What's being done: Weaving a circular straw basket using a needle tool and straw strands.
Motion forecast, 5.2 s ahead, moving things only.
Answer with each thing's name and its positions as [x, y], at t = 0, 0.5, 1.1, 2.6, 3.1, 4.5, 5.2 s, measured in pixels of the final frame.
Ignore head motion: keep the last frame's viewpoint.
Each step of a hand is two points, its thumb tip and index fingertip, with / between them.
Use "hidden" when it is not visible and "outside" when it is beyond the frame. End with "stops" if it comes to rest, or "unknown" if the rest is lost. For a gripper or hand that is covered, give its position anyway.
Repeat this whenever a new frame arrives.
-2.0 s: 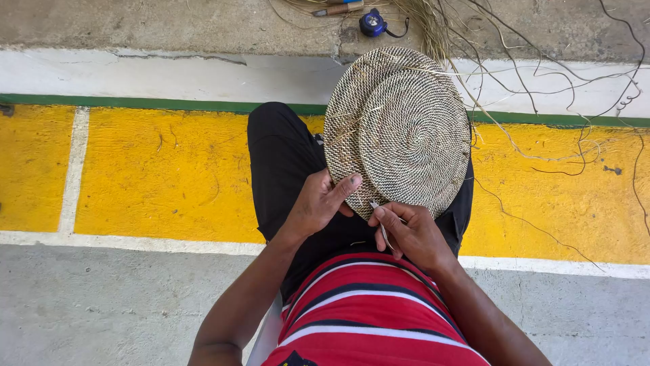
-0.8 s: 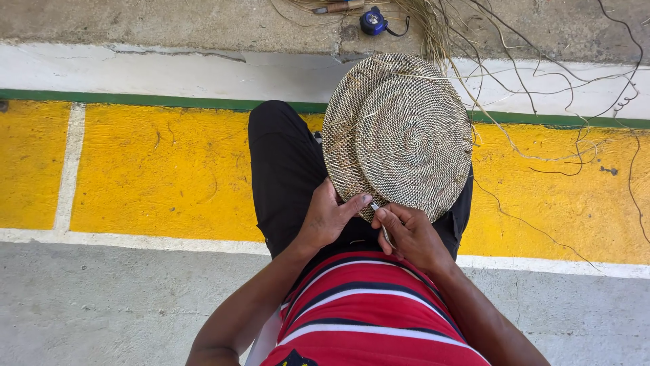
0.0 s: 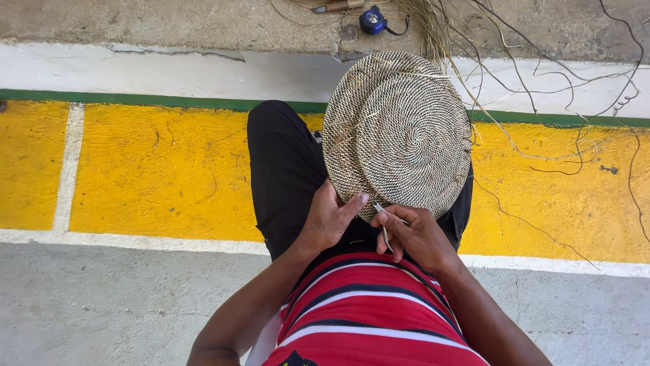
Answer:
left hand: [366, 194]/[360, 184] [364, 194]/[361, 180] [365, 189]/[364, 182] [365, 194]/[361, 191] [363, 197]/[362, 191] [338, 163]/[352, 172] [351, 170]/[360, 182]

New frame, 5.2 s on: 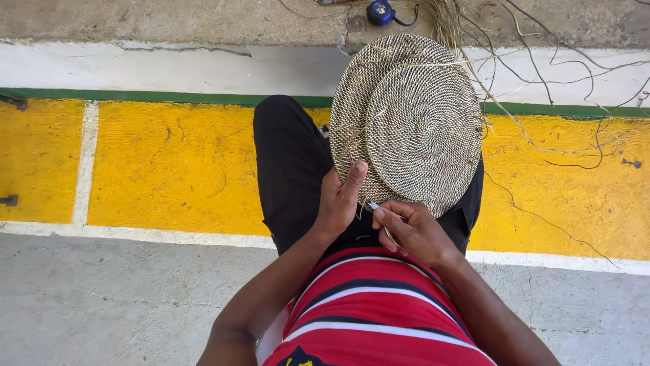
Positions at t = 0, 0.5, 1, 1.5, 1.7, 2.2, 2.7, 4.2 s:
left hand: [358, 164]/[367, 176] [380, 197]/[377, 172] [361, 174]/[369, 178] [365, 176]/[373, 176] [366, 177]/[374, 175] [371, 181]/[372, 185] [376, 194]/[377, 179] [373, 183]/[373, 184]

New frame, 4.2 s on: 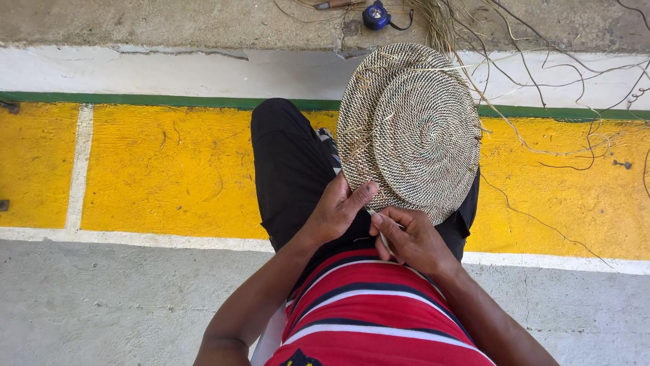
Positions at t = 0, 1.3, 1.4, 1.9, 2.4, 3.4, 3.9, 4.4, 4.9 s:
left hand: [372, 185]/[372, 186] [370, 185]/[376, 180] [372, 186]/[376, 184] [381, 200]/[381, 194] [364, 177]/[376, 180] [369, 184]/[375, 188] [382, 201]/[381, 185] [367, 182]/[375, 189] [368, 185]/[377, 190]

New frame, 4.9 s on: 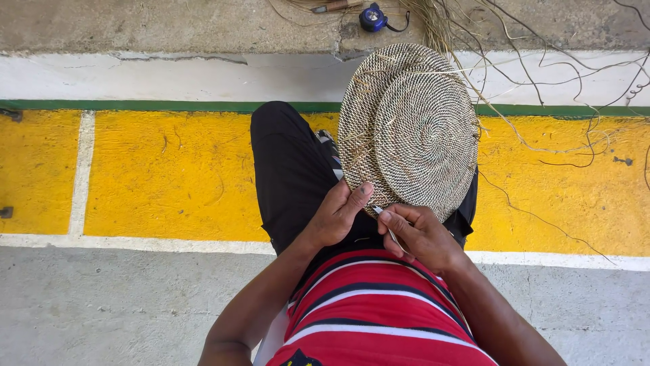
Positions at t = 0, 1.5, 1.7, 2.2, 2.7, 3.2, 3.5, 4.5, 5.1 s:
round woven straw basket: [408, 132] [398, 149] [360, 75] [342, 67] [405, 130] [403, 130] [404, 130] [408, 135] [403, 142]
small metal nippers: [388, 227] [423, 213] [446, 195] [409, 217] [385, 226] [386, 230] [388, 229] [398, 233] [391, 229]
left hand: [366, 185]/[375, 190] [344, 153]/[357, 157] [345, 162]/[344, 150] [284, 109]/[290, 93] [357, 156]/[367, 156] [359, 159]/[368, 155] [360, 159]/[369, 160] [387, 204]/[387, 192] [370, 185]/[363, 207]
right hand: [385, 213]/[382, 236] [425, 200]/[415, 218] [448, 191]/[437, 204] [411, 215]/[401, 226] [384, 215]/[379, 232] [385, 217]/[377, 232] [385, 218]/[378, 234] [393, 211]/[389, 234] [392, 216]/[384, 234]

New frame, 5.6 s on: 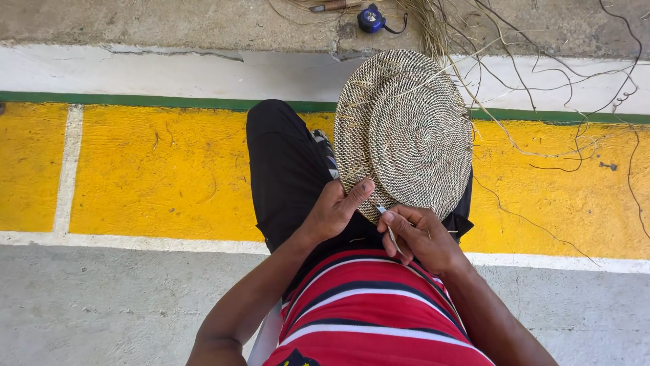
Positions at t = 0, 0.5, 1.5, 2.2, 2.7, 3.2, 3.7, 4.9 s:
left hand: [368, 183]/[354, 210] [371, 187]/[357, 208] [367, 175]/[361, 201] [373, 183]/[378, 200] [386, 200]/[387, 193] [367, 183]/[382, 197] [373, 186]/[387, 195] [370, 184]/[384, 199]

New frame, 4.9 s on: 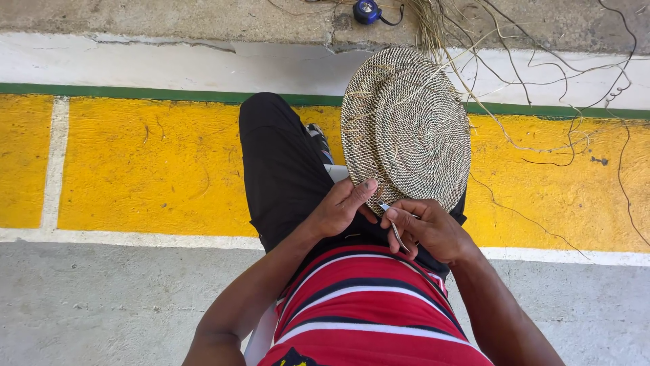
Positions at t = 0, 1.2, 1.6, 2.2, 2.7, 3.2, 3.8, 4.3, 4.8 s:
left hand: [368, 181]/[382, 196] [367, 180]/[378, 196] [368, 181]/[376, 200] [380, 193]/[386, 196] [361, 174]/[377, 200] [367, 182]/[381, 202] [369, 187]/[379, 206] [361, 179]/[376, 204] [368, 183]/[384, 206]

